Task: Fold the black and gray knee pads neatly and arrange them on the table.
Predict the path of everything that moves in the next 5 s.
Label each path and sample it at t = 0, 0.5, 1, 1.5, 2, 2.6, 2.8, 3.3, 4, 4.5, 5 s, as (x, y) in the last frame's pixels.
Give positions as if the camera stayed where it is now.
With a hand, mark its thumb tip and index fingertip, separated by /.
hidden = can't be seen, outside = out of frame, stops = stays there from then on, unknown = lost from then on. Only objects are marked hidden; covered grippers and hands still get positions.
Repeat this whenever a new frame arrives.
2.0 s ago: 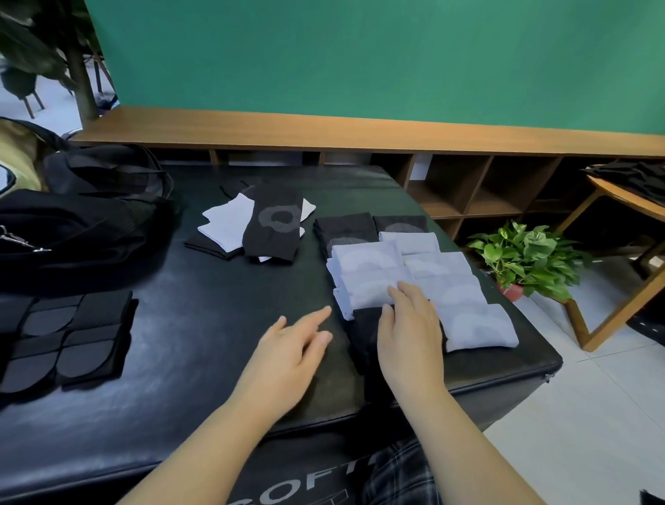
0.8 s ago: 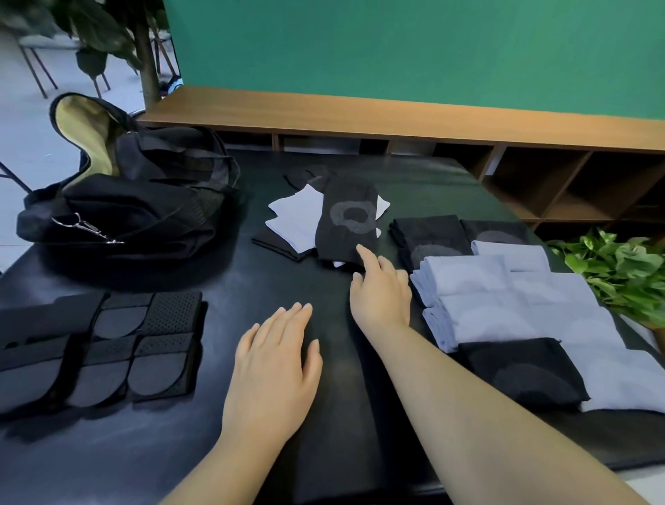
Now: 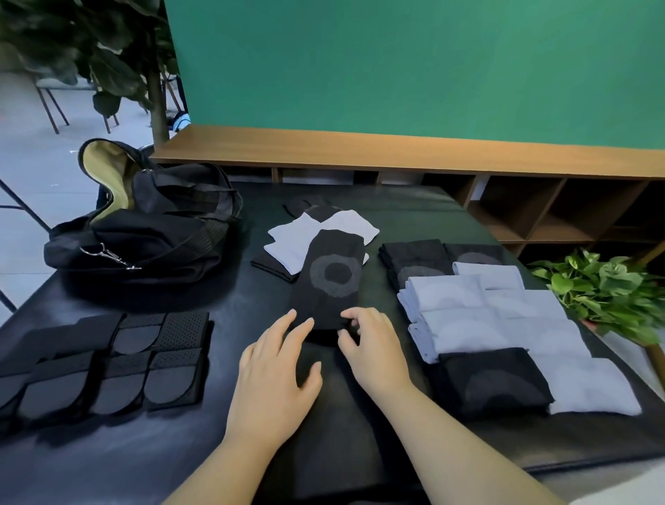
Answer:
black knee pad with gray ring: (330, 279) (332, 317) (331, 361) (338, 350) (328, 364) (326, 370) (327, 369) (328, 359) (325, 347) (324, 344) (325, 341)
left hand: (317, 367)/(310, 322) (313, 389)/(315, 376) (319, 403)/(325, 409) (341, 354)/(334, 311) (320, 380)/(297, 321) (322, 478)/(322, 394) (311, 478)/(310, 397) (315, 458)/(301, 379) (305, 369)/(289, 359) (280, 396)/(304, 383) (322, 391)/(299, 376)
right hand: (342, 325)/(340, 308) (346, 372)/(348, 362) (365, 383)/(356, 376) (355, 386)/(357, 341) (354, 386)/(355, 342) (339, 450)/(329, 383) (350, 470)/(333, 404) (359, 416)/(357, 408) (359, 372)/(374, 391) (358, 378)/(354, 350) (355, 382)/(337, 367)

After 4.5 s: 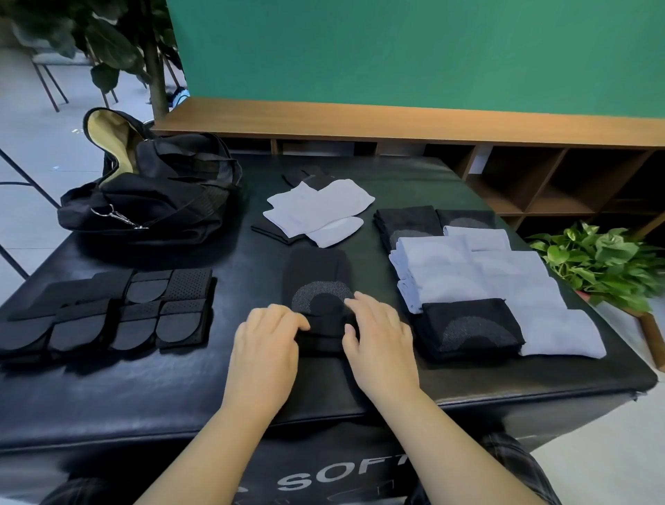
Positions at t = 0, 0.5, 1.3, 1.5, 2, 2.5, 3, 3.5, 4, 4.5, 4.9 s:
black knee pad with gray ring: (318, 298) (319, 294) (319, 300) (320, 303) (314, 311) (314, 309) (315, 315) (316, 315) (315, 310) stops
left hand: (278, 341)/(298, 328) (314, 334)/(294, 324) (286, 347)/(293, 334) (294, 334)/(286, 314) (335, 367)/(326, 344) (325, 367)/(314, 344) (322, 387)/(302, 345) (306, 358)/(291, 330) (290, 321)/(276, 322) (294, 315)/(272, 313) (317, 351)/(310, 327)
right hand: (348, 325)/(345, 301) (344, 325)/(329, 315) (346, 330)/(341, 318) (341, 340)/(327, 340) (351, 322)/(346, 312) (375, 348)/(339, 329) (346, 354)/(337, 348) (350, 332)/(348, 337) (347, 310)/(357, 326) (348, 306)/(359, 317) (345, 324)/(341, 318)

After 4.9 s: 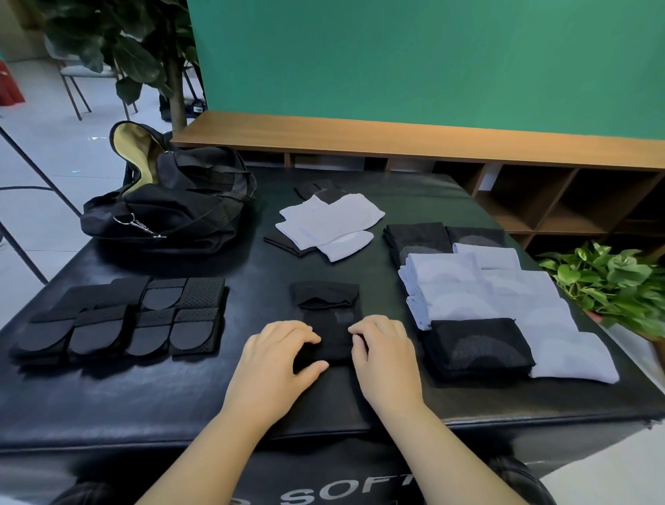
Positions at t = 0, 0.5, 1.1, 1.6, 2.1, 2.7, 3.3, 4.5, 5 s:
black knee pad with gray ring: (326, 322) (327, 330) (322, 334) (323, 323) (320, 325) (318, 353) (339, 314) (425, 222) (420, 228)
left hand: (325, 364)/(320, 340) (308, 345)/(312, 340) (320, 349)/(290, 304) (298, 314)/(279, 299) (290, 314)/(272, 296) (282, 334)/(281, 299) (303, 303)/(312, 304) (399, 221)/(404, 206) (395, 229)/(397, 212)
right hand: (354, 338)/(350, 331) (351, 353)/(346, 342) (348, 343)/(343, 326) (352, 308)/(360, 327) (349, 306)/(363, 300) (338, 344)/(347, 313) (366, 301)/(375, 295) (450, 223)/(439, 219) (440, 226)/(433, 221)

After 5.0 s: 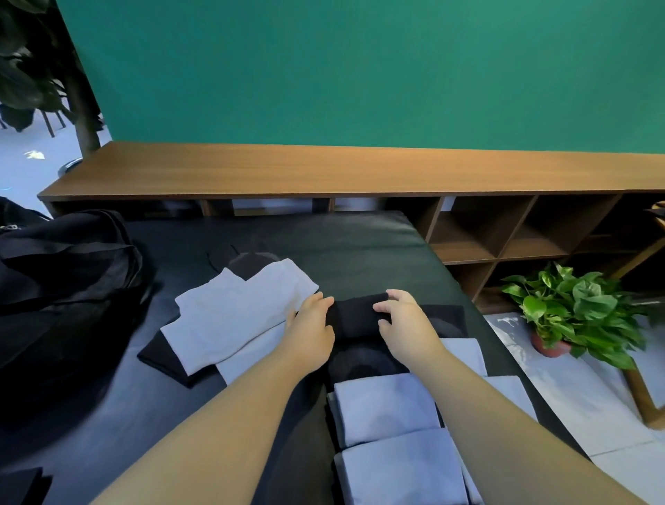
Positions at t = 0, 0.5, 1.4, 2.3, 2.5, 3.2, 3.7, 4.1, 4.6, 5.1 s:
light gray knee pad: (239, 315) (239, 315) (239, 315) (225, 432) (229, 447) (215, 498) (222, 485) (222, 493) (217, 495) (214, 480)
left hand: (325, 321)/(329, 293) (280, 328)/(289, 300) (191, 413)/(197, 370) outside outside/(233, 500) outside/(169, 465) outside outside outside outside
right hand: (383, 314)/(375, 301) (371, 316)/(370, 293) (241, 486)/(231, 445) outside outside outside outside/(206, 464) outside outside outside

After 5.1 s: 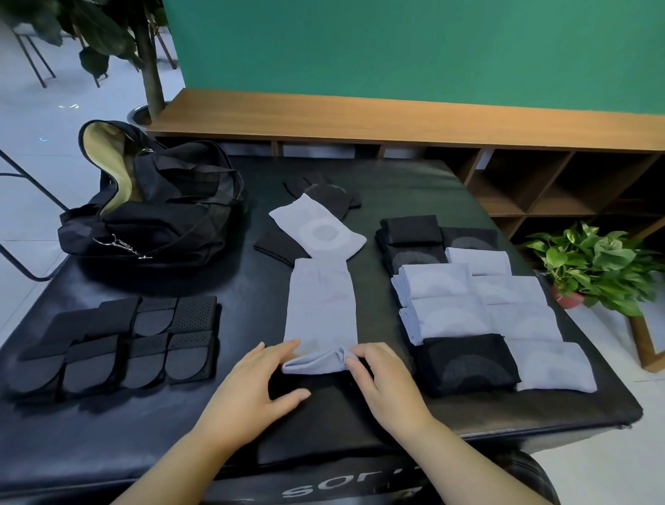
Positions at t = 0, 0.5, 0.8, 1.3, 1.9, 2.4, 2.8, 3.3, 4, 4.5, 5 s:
light gray knee pad: (320, 318) (320, 313) (320, 313) (320, 313) (331, 321) (328, 318) (324, 327) (325, 333) (321, 339) (318, 328) (316, 322)
left hand: (312, 389)/(300, 334) (297, 346)/(287, 319) (293, 340)/(280, 330) (296, 362)/(313, 355) (309, 352)/(291, 324) (294, 368)/(296, 350) (277, 346)/(285, 324) (308, 369)/(303, 337) (310, 400)/(310, 367) (312, 382)/(304, 337) (292, 336)/(284, 316)
right hand: (345, 358)/(344, 362) (345, 347)/(352, 363) (347, 334)/(359, 355) (353, 351)/(340, 333) (336, 369)/(317, 353) (357, 352)/(356, 334) (349, 369)/(339, 370) (358, 356)/(349, 348) (364, 376)/(343, 364) (351, 351)/(346, 347) (347, 330)/(351, 335)

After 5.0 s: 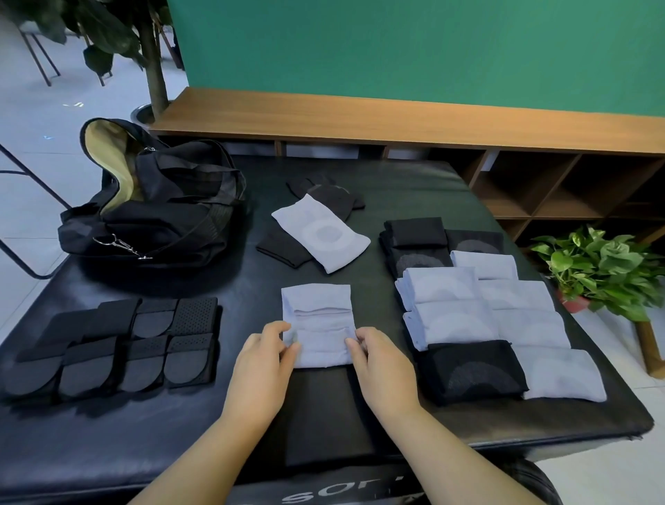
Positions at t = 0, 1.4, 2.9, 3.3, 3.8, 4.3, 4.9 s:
light gray knee pad: (318, 326) (328, 353) (327, 345) (327, 346) (329, 357) (350, 327) (436, 311)
left hand: (293, 339)/(285, 319) (303, 379)/(307, 382) (303, 330)/(279, 308) (301, 328)/(291, 305) (302, 337)/(317, 324) (317, 311)/(320, 303) (400, 301)/(412, 296)
right hand: (350, 335)/(354, 340) (361, 368)/(359, 368) (353, 326)/(355, 330) (353, 322)/(357, 315) (344, 343)/(347, 324) (377, 310)/(380, 310) (466, 295)/(464, 291)

